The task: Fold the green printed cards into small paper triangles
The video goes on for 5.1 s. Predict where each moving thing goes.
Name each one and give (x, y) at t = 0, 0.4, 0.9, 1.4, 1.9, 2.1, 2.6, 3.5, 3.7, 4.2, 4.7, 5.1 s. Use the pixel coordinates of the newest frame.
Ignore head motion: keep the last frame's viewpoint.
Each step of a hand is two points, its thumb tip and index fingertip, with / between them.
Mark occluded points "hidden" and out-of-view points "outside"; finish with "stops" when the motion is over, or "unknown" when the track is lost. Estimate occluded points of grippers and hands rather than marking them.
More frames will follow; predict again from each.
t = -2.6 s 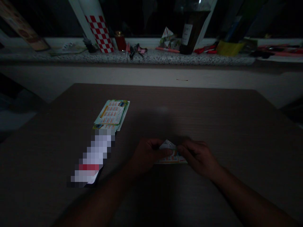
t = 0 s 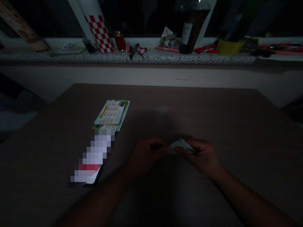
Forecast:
folded green printed card: (180, 147) (180, 148) (177, 155) (178, 153) (179, 149) (180, 146) (179, 143) (177, 152) (177, 151) (177, 152) (182, 152) (187, 151)
left hand: (170, 149)/(168, 151) (170, 149)/(169, 152) (171, 155)/(163, 166) (171, 152)/(160, 165) (162, 140)/(162, 154) (164, 145)/(164, 147) (165, 147)/(165, 147) (174, 161)/(175, 163) (173, 159)/(173, 161) (173, 159)/(173, 160) (176, 162)/(174, 164) (161, 154)/(163, 153)
right hand: (177, 149)/(177, 152) (177, 151)/(176, 152) (176, 157)/(174, 158) (177, 155)/(174, 155) (178, 150)/(174, 149) (178, 148)/(175, 148) (179, 148)/(180, 142) (180, 159)/(179, 161) (183, 157)/(183, 159) (181, 158)/(180, 160) (178, 162)/(179, 165) (188, 154)/(189, 158)

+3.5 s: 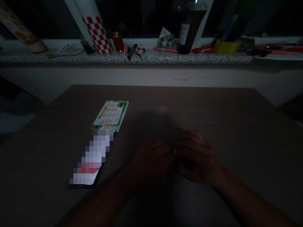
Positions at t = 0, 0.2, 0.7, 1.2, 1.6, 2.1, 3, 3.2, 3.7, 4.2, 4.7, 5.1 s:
folded green printed card: (175, 151) (176, 151) (175, 152) (181, 151) (185, 151) (177, 153) (180, 142) (179, 142) (174, 147) (176, 152) (183, 162) (188, 170)
left hand: (173, 161)/(173, 163) (171, 159)/(172, 161) (171, 159)/(171, 159) (174, 162)/(172, 164) (160, 154)/(162, 153) (172, 156)/(172, 155) (159, 146)/(160, 146) (159, 146)/(160, 147) (162, 149)/(162, 138) (169, 155)/(172, 156) (173, 160)/(175, 160) (174, 162)/(173, 164)
right hand: (179, 158)/(178, 161) (182, 156)/(182, 159) (180, 158)/(179, 159) (177, 161)/(178, 164) (186, 154)/(188, 157) (180, 156)/(180, 156) (191, 145)/(190, 141) (190, 147)/(191, 141) (185, 151)/(183, 151) (184, 156)/(181, 157) (181, 159)/(182, 164) (180, 164)/(183, 171)

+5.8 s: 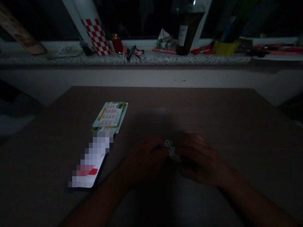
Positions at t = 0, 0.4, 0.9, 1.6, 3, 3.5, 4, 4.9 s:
folded green printed card: (171, 151) (171, 149) (171, 150) (168, 146) (169, 144) stops
left hand: (164, 155)/(165, 158) (164, 153)/(167, 153) (169, 165)/(166, 156) (161, 154)/(162, 156) (163, 147)/(164, 147) (165, 148)/(163, 147) (164, 147)/(163, 147) (173, 148)/(165, 145)
right hand: (180, 163)/(176, 155) (179, 153)/(172, 149) (176, 157)/(174, 150) (177, 155)/(172, 155) (172, 148)/(167, 144) (170, 148)/(168, 144) (169, 148)/(168, 143) (179, 148)/(170, 145)

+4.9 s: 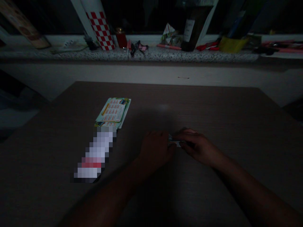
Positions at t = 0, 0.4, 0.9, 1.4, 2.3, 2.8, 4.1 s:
left hand: (175, 145)/(167, 142) (170, 142)/(168, 143) (170, 142)/(168, 143) (170, 142)/(168, 142) (163, 145)/(162, 139) (153, 143)/(155, 142) (173, 147)/(171, 148)

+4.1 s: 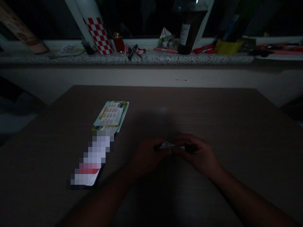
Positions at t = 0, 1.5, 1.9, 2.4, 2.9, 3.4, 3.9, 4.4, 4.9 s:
folded green printed card: (169, 146) (167, 145) (167, 147) (168, 148) (168, 146) (169, 149) (171, 154) (172, 156) (174, 159)
left hand: (171, 151)/(170, 151) (174, 150)/(170, 141) (175, 153)/(171, 146) (175, 155)/(171, 147) (172, 149)/(167, 145) (169, 152)/(169, 145) (167, 157)/(169, 157) (174, 161)/(173, 163) (178, 168)/(176, 169)
right hand: (175, 149)/(174, 141) (177, 145)/(185, 159) (176, 147)/(187, 160) (175, 148)/(188, 162) (185, 142)/(184, 149) (180, 154)/(180, 154) (177, 157)/(174, 157) (179, 163)/(177, 164) (181, 167)/(182, 170)

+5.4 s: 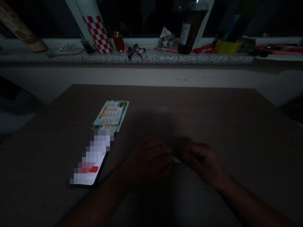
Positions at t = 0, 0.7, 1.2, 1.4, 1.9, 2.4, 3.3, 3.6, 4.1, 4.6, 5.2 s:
folded green printed card: (176, 160) (166, 141) (168, 169) (165, 173) (159, 179) (156, 180) (165, 158) (166, 159) (166, 164) (167, 169) (169, 154)
left hand: (170, 161)/(172, 164) (162, 140)/(161, 137) (173, 158)/(171, 163) (174, 161)/(171, 166) (170, 167)/(171, 166) (172, 167)/(169, 170) (172, 163)/(172, 163) (173, 163)/(172, 165) (176, 169)/(174, 173) (178, 169)/(179, 172) (170, 156)/(171, 158)
right hand: (183, 155)/(187, 165) (177, 156)/(176, 161) (176, 154)/(175, 154) (176, 160)/(173, 158) (179, 170)/(174, 167) (180, 172)/(174, 171) (181, 161)/(182, 166) (181, 162)/(180, 164) (181, 167)/(185, 172) (183, 166)/(185, 168) (187, 154)/(185, 152)

